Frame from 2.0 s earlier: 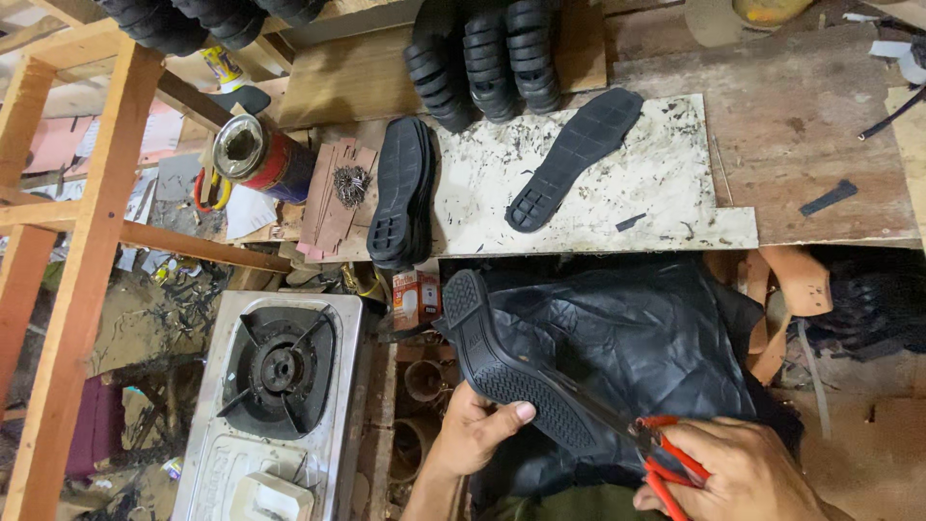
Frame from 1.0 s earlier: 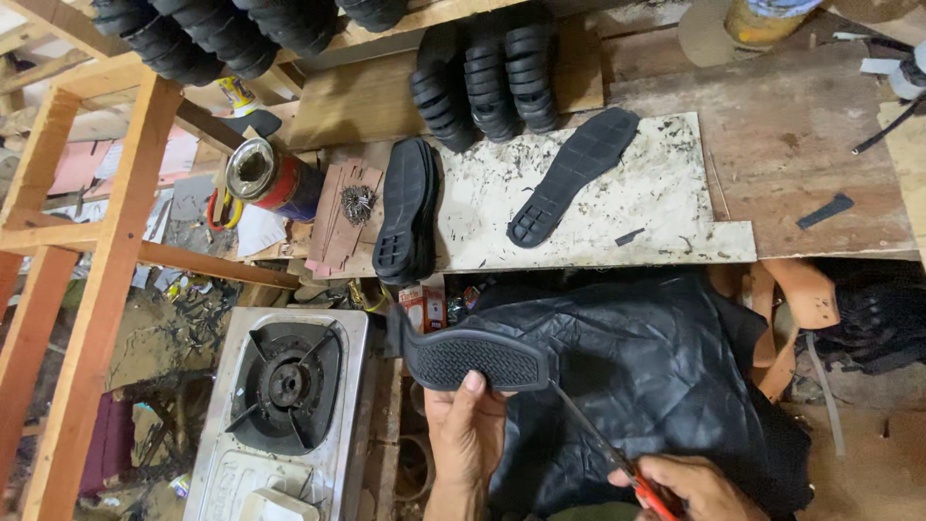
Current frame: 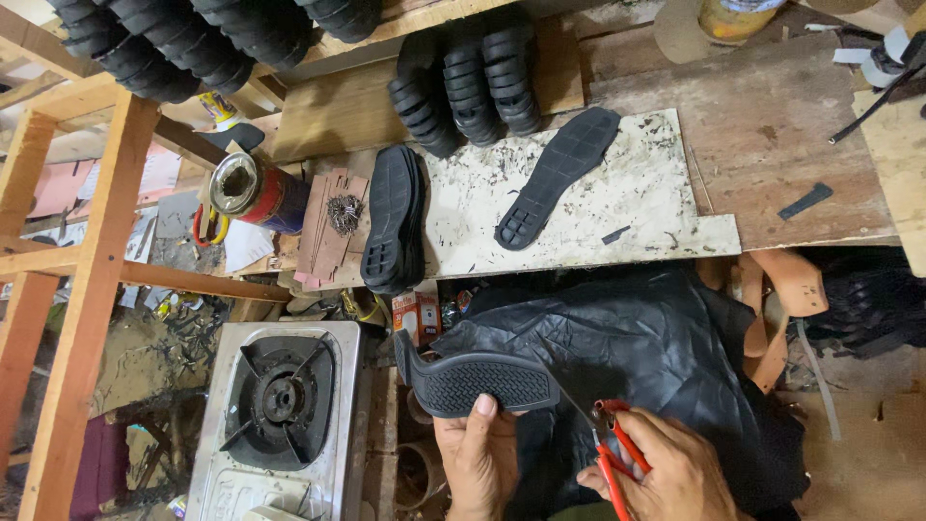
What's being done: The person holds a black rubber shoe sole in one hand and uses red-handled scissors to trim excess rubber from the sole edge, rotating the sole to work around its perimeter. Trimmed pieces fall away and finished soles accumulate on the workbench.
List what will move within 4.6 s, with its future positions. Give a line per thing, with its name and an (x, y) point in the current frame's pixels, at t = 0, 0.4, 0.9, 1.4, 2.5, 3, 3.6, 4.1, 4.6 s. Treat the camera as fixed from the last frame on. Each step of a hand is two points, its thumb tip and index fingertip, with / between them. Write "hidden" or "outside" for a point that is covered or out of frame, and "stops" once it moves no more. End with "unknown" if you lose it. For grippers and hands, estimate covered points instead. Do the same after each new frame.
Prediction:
red-handled scissors: (600, 427) (614, 437) (636, 444) (642, 458) (633, 462) (610, 440) (605, 429) (601, 414) (587, 397)
black rubber shoe sole: (470, 381) (465, 378) (534, 388) (549, 412) (533, 398) (553, 413) (545, 408) (538, 404) (541, 399)
left hand: (483, 398)/(470, 366) (475, 399)/(465, 365) (525, 386)/(514, 348) (534, 401)/(526, 365) (527, 393)/(517, 344) (549, 421)/(545, 384) (535, 401)/(532, 353) (519, 390)/(536, 361) (513, 383)/(528, 364)
right hand: (584, 475)/(608, 401) (607, 487)/(621, 446) (616, 471)/(641, 457) (644, 499)/(641, 470) (630, 503)/(621, 453) (606, 452)/(598, 417) (614, 452)/(599, 416) (594, 452)/(611, 430) (575, 453)/(594, 377)

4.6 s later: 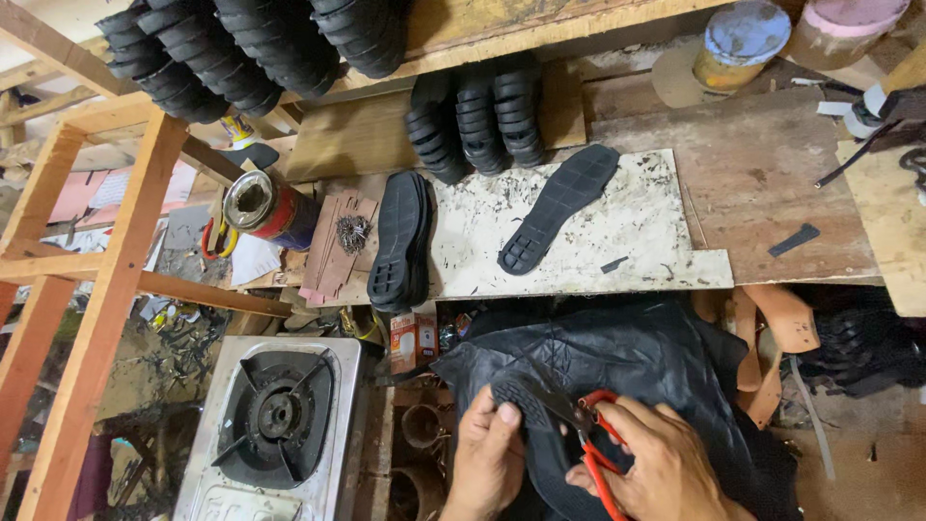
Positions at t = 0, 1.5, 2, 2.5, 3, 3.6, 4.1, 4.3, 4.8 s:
red-handled scissors: (583, 423) (654, 494) (647, 438) (613, 420) (645, 420) (661, 429) (661, 431) (658, 421) (638, 442)
black rubber shoe sole: (538, 423) (539, 473) (504, 445) (543, 461) (525, 471) (517, 488) (522, 492) (523, 471) (382, 220)
left hand: (511, 405)/(525, 387) (536, 478)/(541, 445) (434, 391)/(484, 332) (488, 397)/(570, 420) (487, 392)/(554, 404) (510, 403)/(557, 478) (519, 417)/(568, 472) (527, 411)/(561, 435) (396, 272)/(359, 268)
right hand: (570, 480)/(590, 404) outside/(686, 506) (648, 493)/(659, 430) (612, 470)/(636, 411) (648, 467)/(658, 406) (686, 482)/(696, 416) (689, 476)/(694, 421) (678, 474)/(674, 419) (639, 479)/(640, 438)

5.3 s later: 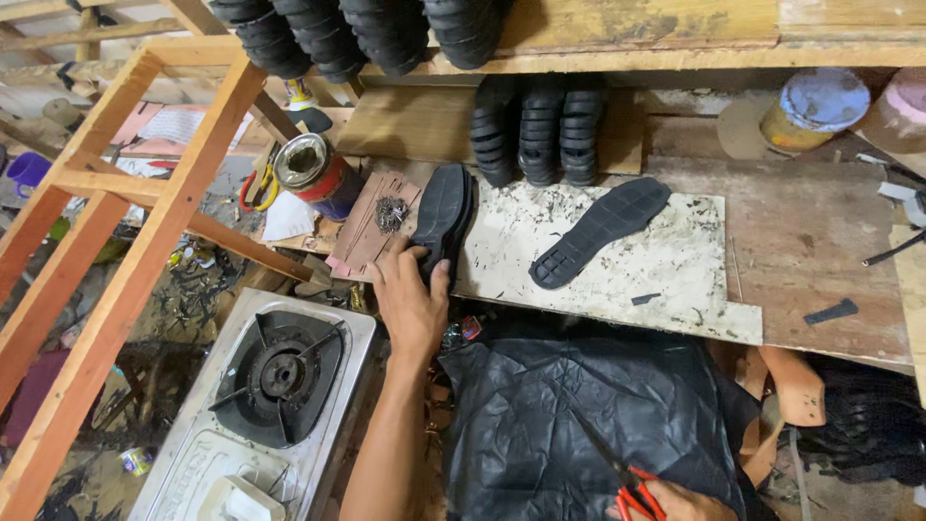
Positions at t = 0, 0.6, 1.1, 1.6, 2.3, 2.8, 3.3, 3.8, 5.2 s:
red-handled scissors: (625, 475) (611, 477) (612, 485) (625, 519) (630, 520) outside (628, 510) (622, 493) (619, 495)
black rubber shoe sole: (599, 229) (602, 227) (566, 402) (531, 396) (493, 379) (490, 384) (523, 413) (538, 420) (530, 444)
left hand: (442, 262)/(418, 248) (573, 280)/(559, 244) (570, 442)/(586, 413) (544, 434)/(539, 378) (515, 410)/(495, 364) (508, 418)/(489, 368) (553, 462)/(544, 414) (527, 428)/(515, 374) (512, 432)/(522, 409)
right hand: (611, 509)/(623, 473) (596, 502)/(615, 460) (598, 508)/(622, 473) outside outside/(629, 515) outside outside/(630, 514) outside/(625, 490) outside/(619, 498)

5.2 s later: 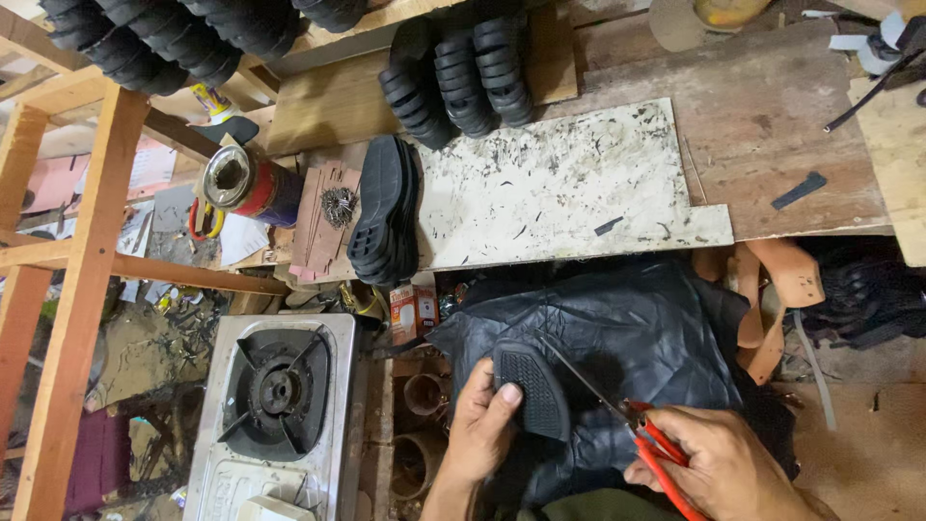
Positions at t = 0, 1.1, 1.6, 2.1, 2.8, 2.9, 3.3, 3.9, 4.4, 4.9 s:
red-handled scissors: (631, 420) (650, 437) (652, 444) (685, 470) (643, 357) (654, 355) (641, 425) (639, 446) stops
black rubber shoe sole: (530, 397) (527, 419) (534, 432) (535, 453) (582, 408) (592, 405) (477, 356) (484, 374) (497, 380) (517, 390)
left hand: (514, 388)/(520, 363) (515, 408)/(527, 392) (521, 426)/(536, 408) (527, 449)/(541, 434) (552, 514)/(581, 478) (569, 518)/(613, 500) (501, 381)/(482, 340) (494, 396)/(471, 344) (504, 405)/(487, 354) (525, 422)/(519, 364)
right hand: (635, 474)/(632, 422) (658, 506)/(658, 434) (673, 510)/(666, 454) outside/(714, 488) (621, 404)/(632, 395) (630, 410)/(632, 386) (632, 475)/(640, 430) (642, 503)/(641, 448) (633, 503)/(637, 433) (636, 501)/(638, 435)

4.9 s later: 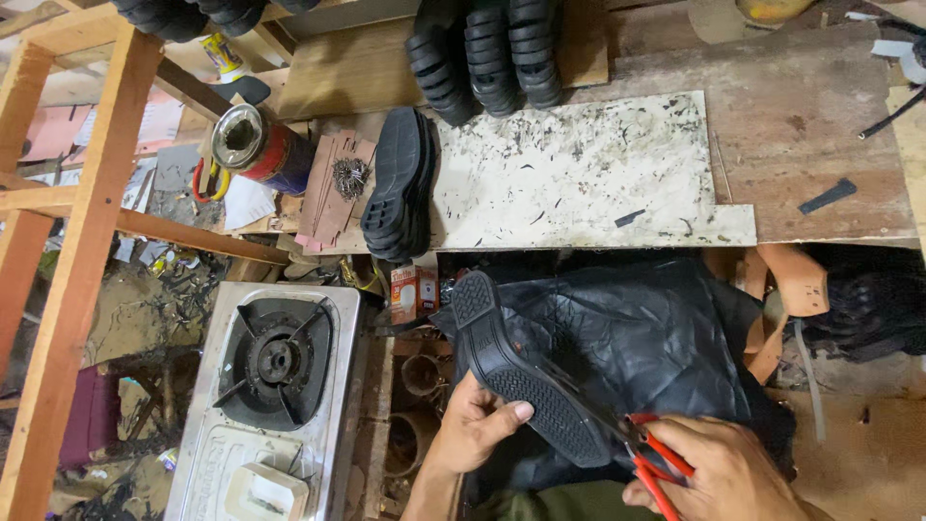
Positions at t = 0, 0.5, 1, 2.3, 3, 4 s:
black rubber shoe sole: (519, 378) (521, 383) (504, 359) (543, 398) stops
left hand: (525, 409)/(523, 352) (526, 417)/(527, 360) (484, 364)/(497, 336) (544, 400)/(539, 349) (552, 415)/(551, 361) (518, 380)/(524, 340)
right hand: (629, 495)/(636, 430) (643, 504)/(646, 438) (648, 484)/(660, 454) (621, 487)/(611, 439) (621, 467)/(611, 424) (620, 484)/(625, 468)

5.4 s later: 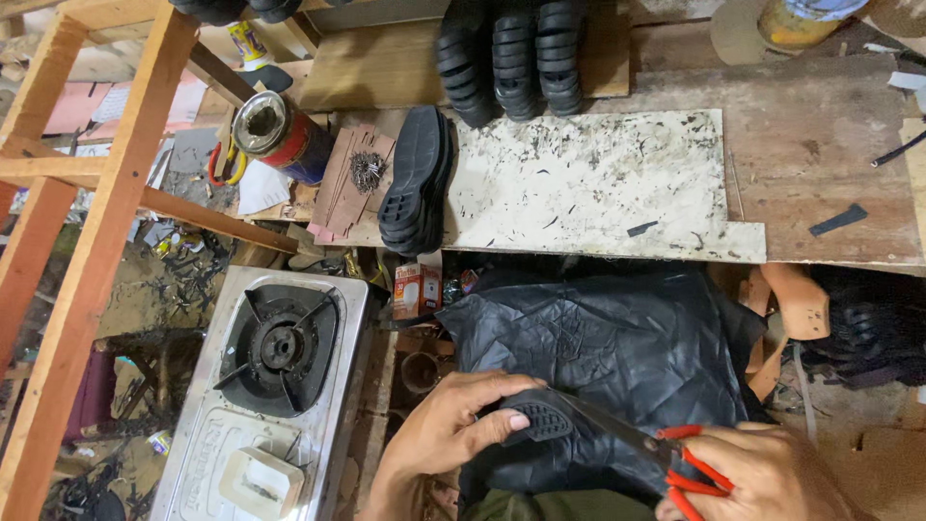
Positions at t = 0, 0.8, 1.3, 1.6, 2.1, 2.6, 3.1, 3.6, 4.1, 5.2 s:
red-handled scissors: (664, 453) (667, 425) (614, 414) (644, 433) (662, 440) (669, 412) (663, 411) (649, 400) (702, 256) (683, 179)
black rubber shoe sole: (532, 417) (505, 387) (548, 398) (533, 406) (538, 414) (377, 237) (419, 177) stops
left hand: (525, 421)/(538, 389) (490, 382)/(497, 338) (528, 395)/(521, 360) (520, 409)/(524, 374) (527, 417)/(541, 381) (356, 262)/(324, 252) (412, 257)/(398, 227) (417, 217)/(394, 214) (382, 160)/(394, 178) (433, 197)/(380, 169)
right hand: (677, 517)/(690, 475) (673, 490)/(687, 433) (599, 474)/(624, 404) (653, 490)/(656, 424) (680, 493)/(688, 443) (675, 462)/(686, 431) (669, 434)/(674, 405) (666, 403)/(668, 376) (694, 288)/(716, 270) (676, 198)/(700, 196)

